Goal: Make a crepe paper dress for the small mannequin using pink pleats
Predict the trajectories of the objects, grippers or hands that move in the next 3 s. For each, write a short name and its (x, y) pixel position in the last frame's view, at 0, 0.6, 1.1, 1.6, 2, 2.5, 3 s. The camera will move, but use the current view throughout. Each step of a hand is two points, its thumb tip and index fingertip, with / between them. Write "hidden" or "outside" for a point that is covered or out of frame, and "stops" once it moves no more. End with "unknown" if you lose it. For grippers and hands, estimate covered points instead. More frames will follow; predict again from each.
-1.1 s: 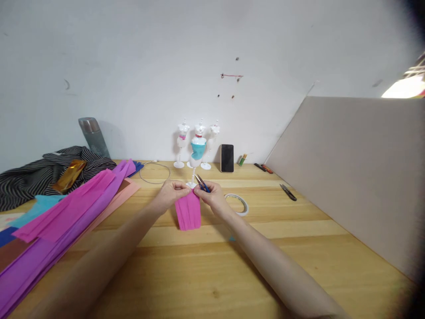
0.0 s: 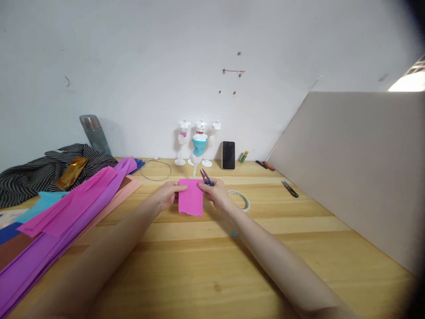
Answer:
folded pink crepe paper piece: (191, 197) (190, 199) (188, 198) (192, 172) (185, 174) stops
left hand: (191, 187)/(192, 187) (191, 187)/(192, 189) (189, 183)/(191, 187) (190, 192)/(193, 179) (188, 185)/(187, 181) stops
right hand: (197, 183)/(204, 187) (197, 185)/(205, 189) (197, 188)/(195, 185) (197, 183)/(203, 188) (202, 178)/(203, 186) (195, 188)/(196, 181) (196, 185)/(200, 189)

